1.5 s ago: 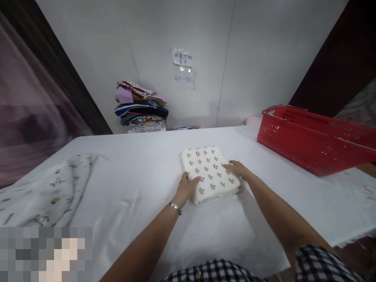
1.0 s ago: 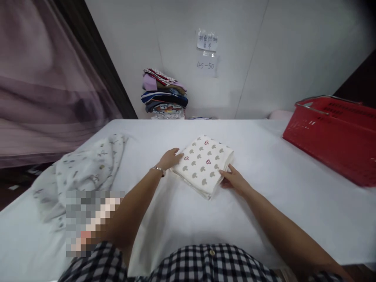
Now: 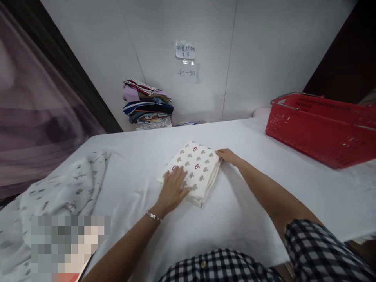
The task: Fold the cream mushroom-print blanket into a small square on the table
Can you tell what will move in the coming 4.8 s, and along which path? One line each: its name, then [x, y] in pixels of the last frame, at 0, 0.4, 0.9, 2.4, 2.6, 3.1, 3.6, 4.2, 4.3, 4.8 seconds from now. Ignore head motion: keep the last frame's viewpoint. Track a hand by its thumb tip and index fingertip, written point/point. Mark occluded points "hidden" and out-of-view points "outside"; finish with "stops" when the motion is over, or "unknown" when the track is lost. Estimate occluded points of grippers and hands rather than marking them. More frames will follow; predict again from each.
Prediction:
cream mushroom-print blanket: [193, 170] [191, 169] [191, 176] [192, 178] [193, 180] [189, 185] stops
left hand: [189, 189]/[187, 174] [185, 198]/[191, 187] [169, 210]/[177, 192] [165, 168]/[163, 165] [165, 169]/[163, 166] [165, 210]/[164, 196] [166, 206]/[171, 201] [183, 214]/[182, 208] [180, 212]/[179, 207] [173, 213]/[173, 210]
right hand: [215, 151]/[215, 153] [213, 155]/[213, 156] [216, 170]/[219, 165] [209, 156]/[212, 152] [209, 157]/[213, 152] [214, 186]/[215, 171] [213, 199]/[207, 192] [212, 202]/[207, 193] [211, 204]/[207, 193] [211, 204]/[205, 196]

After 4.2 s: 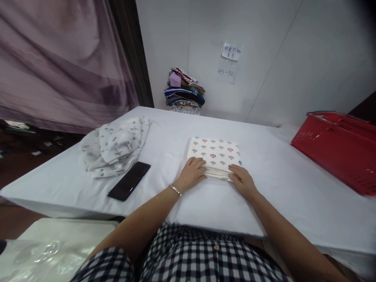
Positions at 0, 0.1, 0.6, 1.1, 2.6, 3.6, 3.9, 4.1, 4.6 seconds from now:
left hand: [206, 176]/[206, 172] [204, 174]/[203, 171] [199, 172]/[198, 171] [198, 171]/[197, 170] [192, 165]/[196, 161] [185, 166]/[188, 157] [187, 161]/[185, 165] [187, 166]/[186, 169] [210, 160]/[205, 149]
right hand: [231, 175]/[228, 168] [230, 177]/[228, 168] [230, 177]/[226, 170] [245, 166]/[243, 163] [242, 176]/[237, 167] [239, 177]/[236, 170] [239, 178]/[236, 170] [240, 178]/[236, 171] [218, 150]/[219, 142]

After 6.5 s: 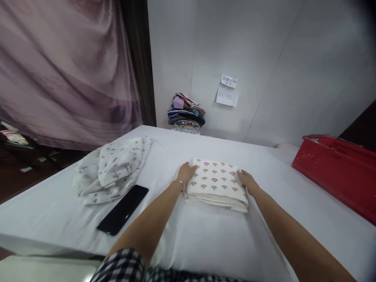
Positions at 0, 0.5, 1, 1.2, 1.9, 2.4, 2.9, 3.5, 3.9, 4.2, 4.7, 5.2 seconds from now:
cream mushroom-print blanket: [216, 183] [214, 175] [207, 171] [205, 171] [205, 171] [205, 171] [206, 173] stops
left hand: [198, 166]/[191, 162] [198, 162]/[193, 165] [191, 172]/[185, 171] [187, 172]/[179, 167] [223, 184]/[224, 183] [223, 187]/[223, 189] [207, 181]/[211, 180] [189, 179]/[194, 177] [175, 181]/[174, 182] [183, 184]/[183, 185] [186, 184]/[183, 184] [186, 183]/[185, 186]
right hand: [237, 170]/[242, 169] [234, 168]/[236, 165] [229, 175]/[233, 173] [228, 180]/[230, 177] [228, 192]/[233, 176] [228, 185]/[232, 177] [227, 189]/[229, 176] [227, 190]/[227, 180] stops

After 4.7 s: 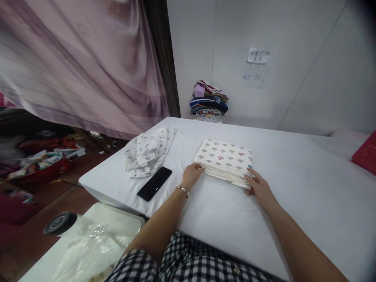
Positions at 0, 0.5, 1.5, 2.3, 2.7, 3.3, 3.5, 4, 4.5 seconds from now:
left hand: [203, 169]/[201, 169] [204, 168]/[203, 171] [209, 169]/[209, 160] [217, 167]/[216, 158] [218, 167]/[216, 159] [204, 156]/[203, 153] [201, 157]/[196, 153] [202, 159]/[198, 152] [207, 176]/[212, 162]
right hand: [246, 176]/[247, 169] [245, 177]/[247, 169] [245, 177]/[247, 170] [228, 165]/[234, 157] [231, 153]/[237, 147] [245, 156]/[254, 154] [244, 163]/[253, 162] [245, 169]/[255, 163] [247, 167]/[245, 163]

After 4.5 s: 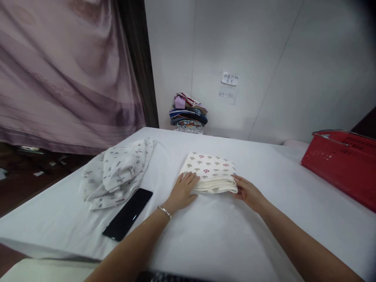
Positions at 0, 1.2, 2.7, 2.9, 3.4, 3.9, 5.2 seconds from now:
cream mushroom-print blanket: [209, 172] [252, 180] [236, 195] [235, 197] [234, 196] [234, 194] [237, 194]
left hand: [195, 194]/[199, 178] [224, 169]/[218, 150] [217, 176]/[213, 179] [212, 176]/[210, 179] [216, 165]/[212, 169] [216, 165]/[214, 169] [218, 196]/[210, 203]
right hand: [234, 179]/[231, 175] [274, 138]/[268, 142] [245, 187]/[247, 179] [244, 189]/[245, 181] [244, 189]/[245, 181] [245, 189]/[245, 182] [252, 188]/[252, 180]

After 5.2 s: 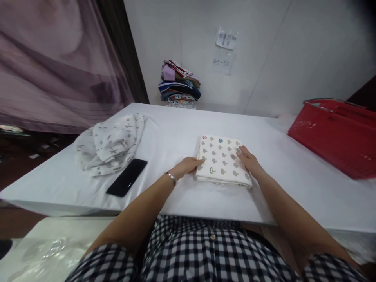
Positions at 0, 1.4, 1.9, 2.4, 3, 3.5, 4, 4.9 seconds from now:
cream mushroom-print blanket: [223, 159] [223, 157] [223, 157] [223, 158] [222, 159] [223, 160] [200, 149] [200, 150]
left hand: [206, 161]/[198, 167] [214, 171]/[209, 161] [215, 171]/[210, 161] [215, 172]/[210, 162] [207, 156]/[200, 151] [211, 151]/[204, 151] [189, 144]/[180, 144] [188, 149]/[177, 146]
right hand: [237, 154]/[238, 148] [249, 186]/[252, 170] [248, 185]/[250, 166] [248, 183]/[251, 165] [246, 183]/[249, 168] [249, 185]/[249, 169] [227, 164]/[225, 152] [227, 159]/[225, 149]

